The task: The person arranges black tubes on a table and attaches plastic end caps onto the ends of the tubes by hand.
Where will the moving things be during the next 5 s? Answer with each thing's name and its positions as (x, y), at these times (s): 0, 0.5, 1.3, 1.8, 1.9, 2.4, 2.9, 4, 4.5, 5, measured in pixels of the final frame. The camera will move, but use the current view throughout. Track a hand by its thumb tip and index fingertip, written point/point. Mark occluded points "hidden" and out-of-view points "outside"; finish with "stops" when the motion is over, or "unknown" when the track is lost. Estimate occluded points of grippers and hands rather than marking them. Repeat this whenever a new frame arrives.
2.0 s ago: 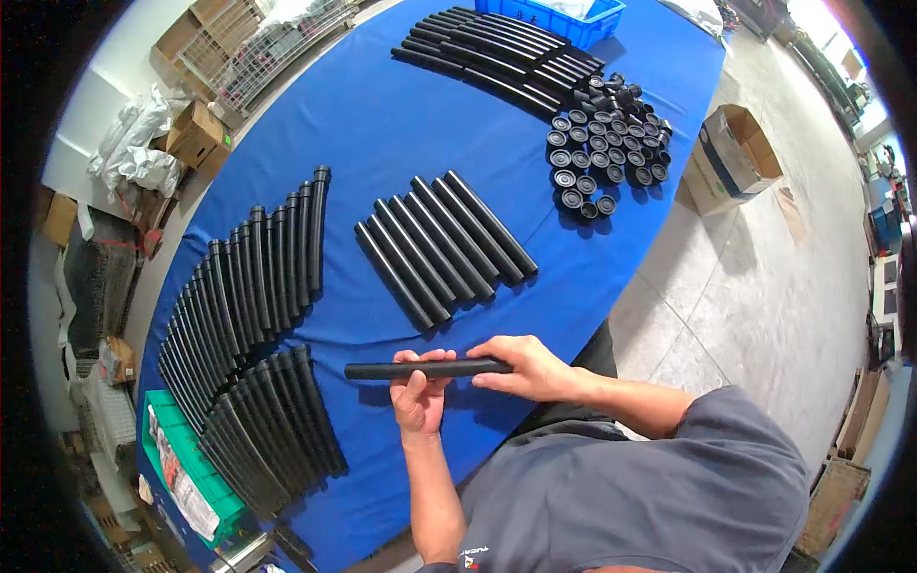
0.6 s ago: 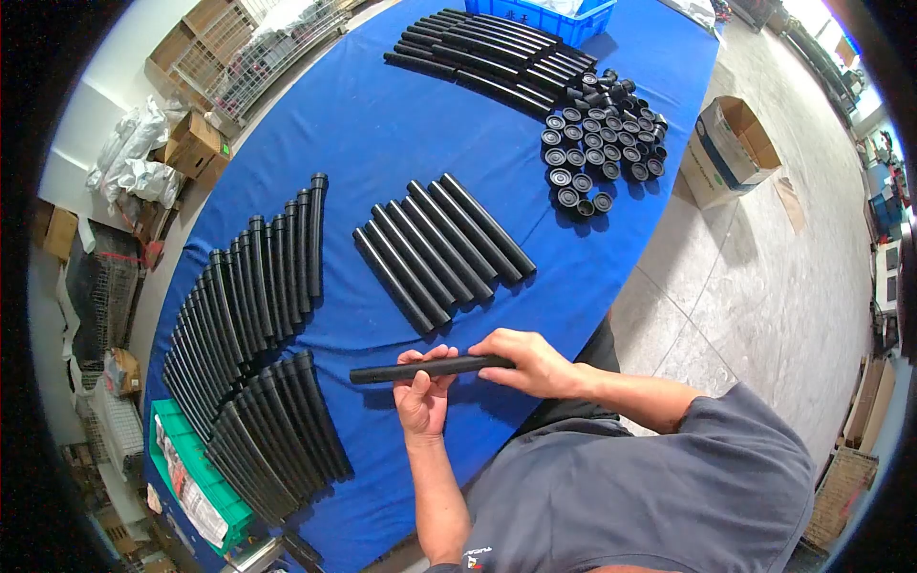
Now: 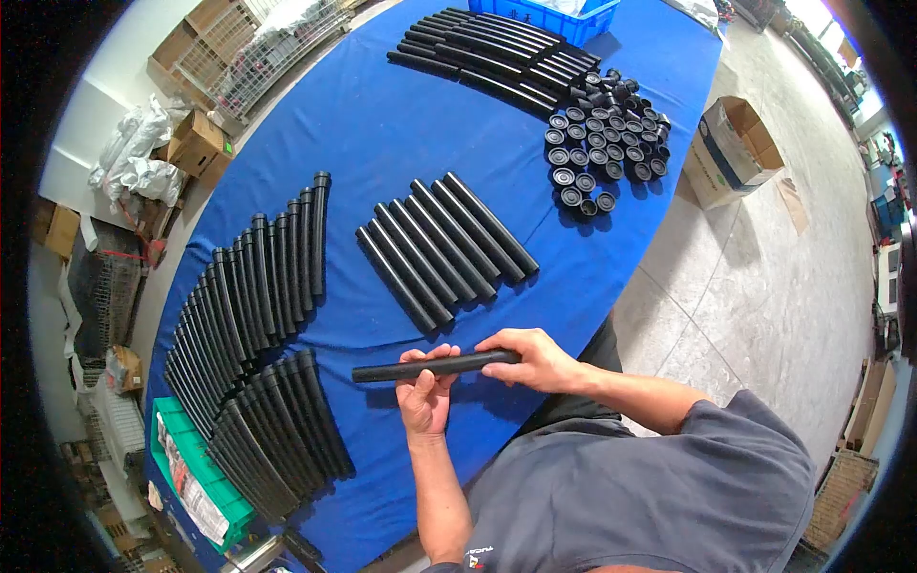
black tube with end cap: (436, 365) (434, 367) (434, 368) (434, 366) (433, 367) (433, 368) (434, 367) (432, 367) (448, 358) (456, 389)
left hand: (425, 374)/(420, 354) (423, 376)/(418, 356) (426, 377)/(419, 356) (423, 374)/(418, 354) (423, 375)/(417, 356) (423, 372)/(417, 355) (427, 373)/(418, 357) (426, 374)/(419, 357) (363, 396)/(339, 391) (442, 414)/(431, 394)
right hand: (487, 372)/(478, 351) (487, 378)/(477, 347) (487, 381)/(477, 365) (482, 372)/(473, 344) (485, 378)/(475, 362) (481, 372)/(473, 344) (485, 376)/(476, 349) (483, 377)/(476, 348) (505, 355)/(498, 339) (499, 374)/(489, 361)

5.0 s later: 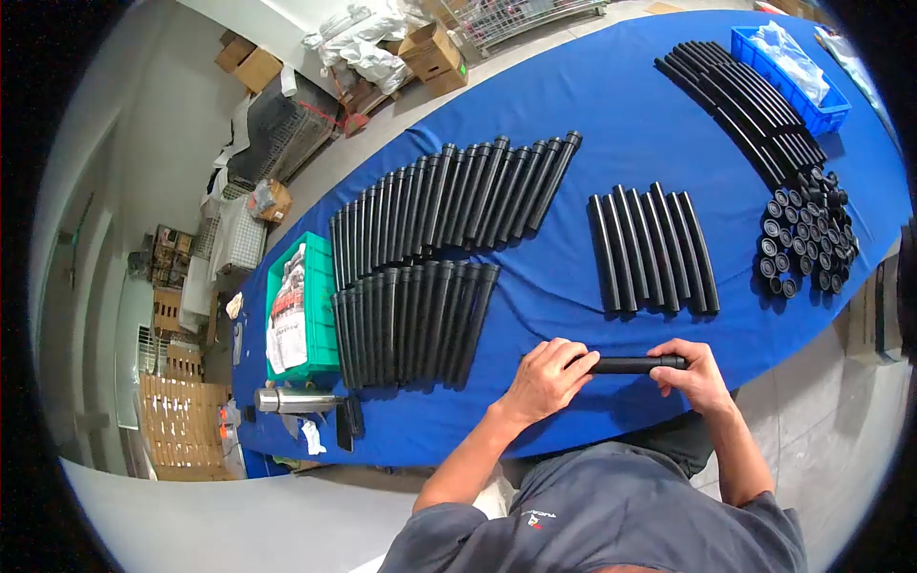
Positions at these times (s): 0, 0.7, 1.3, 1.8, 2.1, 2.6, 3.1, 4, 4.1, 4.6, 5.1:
black tube with end cap: (613, 365) (509, 314) (494, 313) (491, 318) (493, 318) (490, 329) stops
black plastic tube: (605, 254) (605, 254) (605, 254) (605, 254) (605, 254) (605, 254) (605, 254) (605, 254) (605, 254) (605, 254) (562, 263)
black plastic end cap: (788, 288) (788, 288) (788, 288) (788, 288) (788, 288) (788, 288) (788, 288) (693, 344) stops
left hand: (588, 380)/(594, 357) (509, 334)/(497, 323) (499, 328)/(484, 322) (496, 334)/(481, 326) (496, 335)/(483, 312) (566, 333)/(555, 311) (567, 337)/(561, 321) (569, 336)/(564, 321) (568, 339)/(563, 323) (613, 305)/(617, 275) (569, 272)/(556, 245)
right hand: (653, 373)/(651, 359) (668, 356)/(674, 328) (670, 354)/(674, 332) (670, 353)/(674, 334) (669, 355)/(673, 336) (697, 345)/(704, 333) (784, 306)/(806, 274) (687, 357)/(699, 326) (690, 359)/(702, 321) (731, 343)/(737, 321) (733, 345)/(740, 324)

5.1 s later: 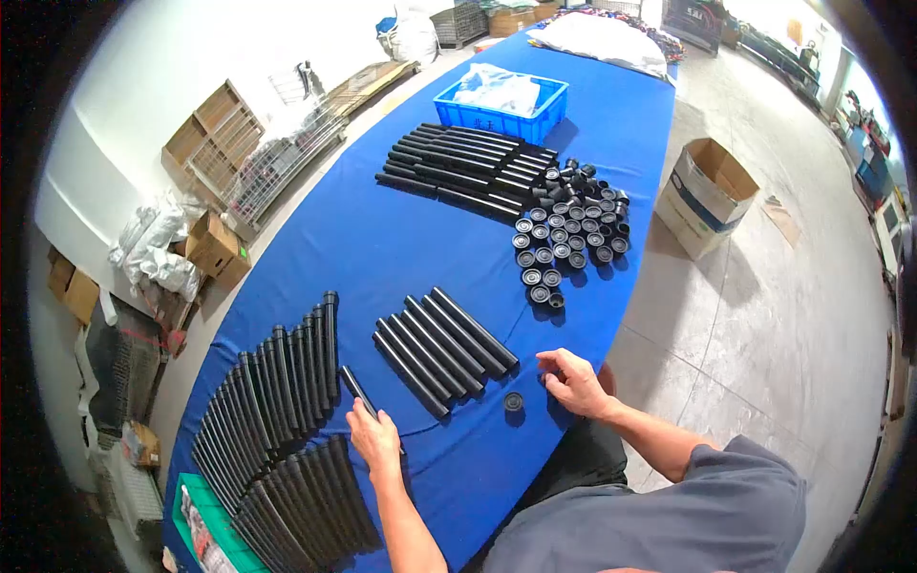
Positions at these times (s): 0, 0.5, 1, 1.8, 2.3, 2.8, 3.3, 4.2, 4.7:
black plastic tube: (371, 410) (422, 483) (466, 487) stops
left hand: (380, 414)/(356, 400) (425, 502)/(401, 479) (463, 502)/(447, 491) (466, 498)/(455, 485) (462, 499)/(455, 484) (459, 499)/(456, 491) (467, 501)/(458, 490) (462, 498)/(454, 487) (467, 501)/(460, 491)
right hand: (548, 376)/(541, 358) (494, 488)/(481, 465) (479, 490)/(451, 465) (478, 487)/(462, 470) stops

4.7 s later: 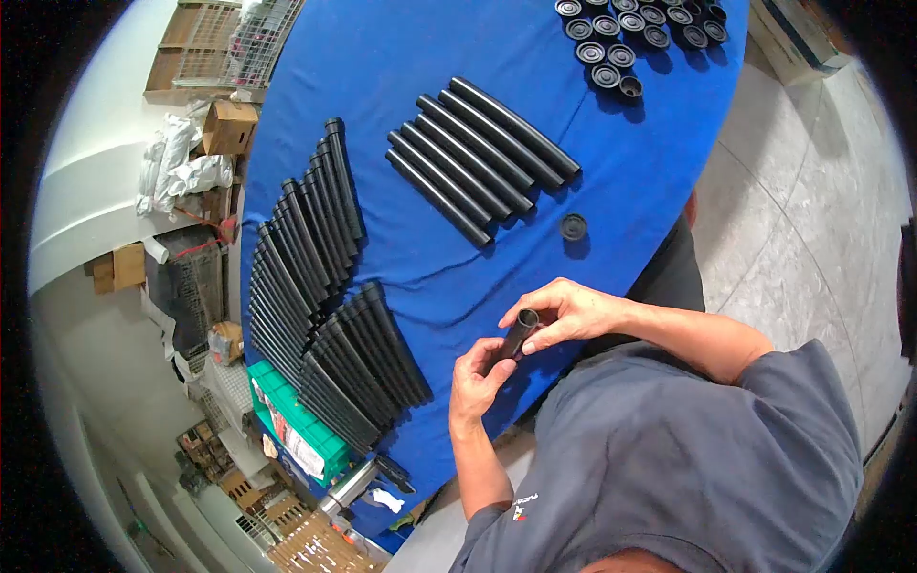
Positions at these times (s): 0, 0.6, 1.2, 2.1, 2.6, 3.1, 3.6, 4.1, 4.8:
black plastic tube: (513, 340) (462, 342) (501, 329) (512, 338) (515, 351) (436, 353) (468, 320) (457, 325) (463, 307)
black plastic end cap: (573, 226) (573, 226) (573, 226) (573, 226) (573, 226) (573, 226) (573, 226) (564, 244) (543, 264)
left hand: (515, 361)/(508, 345) (441, 350)/(447, 339) (500, 338)/(470, 336) (504, 364)/(493, 337) (510, 372)/(519, 361) (435, 357)/(430, 330) (478, 330)/(468, 302) (475, 326)/(465, 304) (482, 303)/(471, 286)
right hand: (528, 351)/(502, 327) (525, 360)/(494, 317) (522, 346)/(505, 317) (524, 346)/(508, 324) (525, 347)/(515, 333) (523, 358)/(495, 311) (549, 304)/(544, 252) (562, 262)/(551, 227) (538, 284)/(528, 257)

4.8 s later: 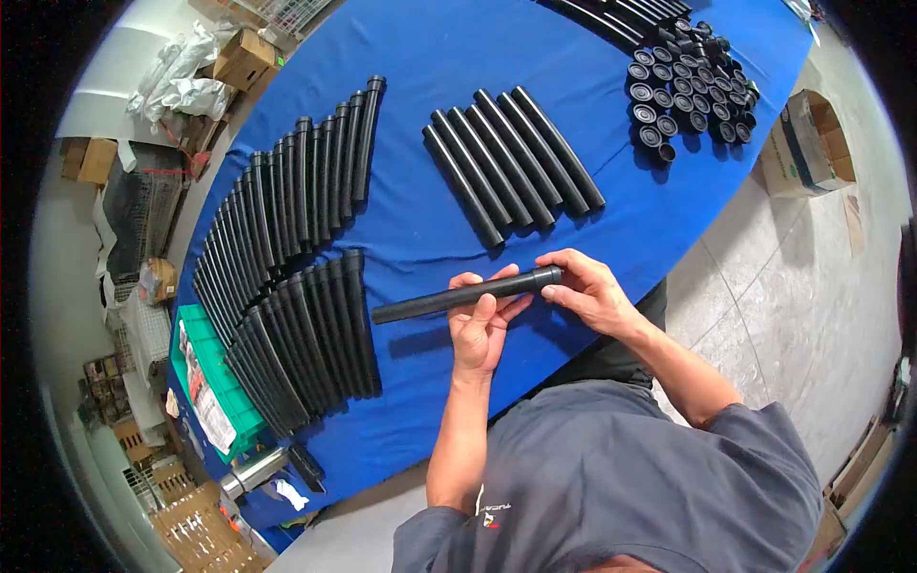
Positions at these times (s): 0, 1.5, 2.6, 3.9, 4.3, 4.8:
black plastic end cap: (550, 278) (561, 280) (564, 289) (564, 289) (557, 302) (562, 301)
left hand: (486, 298)/(478, 278) (456, 301)/(445, 282) (452, 309)/(451, 292) stops
right hand: (546, 293)/(540, 267) (537, 294)/(536, 270) (537, 312)/(535, 284) (541, 307)/(540, 284) (538, 319)/(529, 290) (541, 317)/(528, 286)

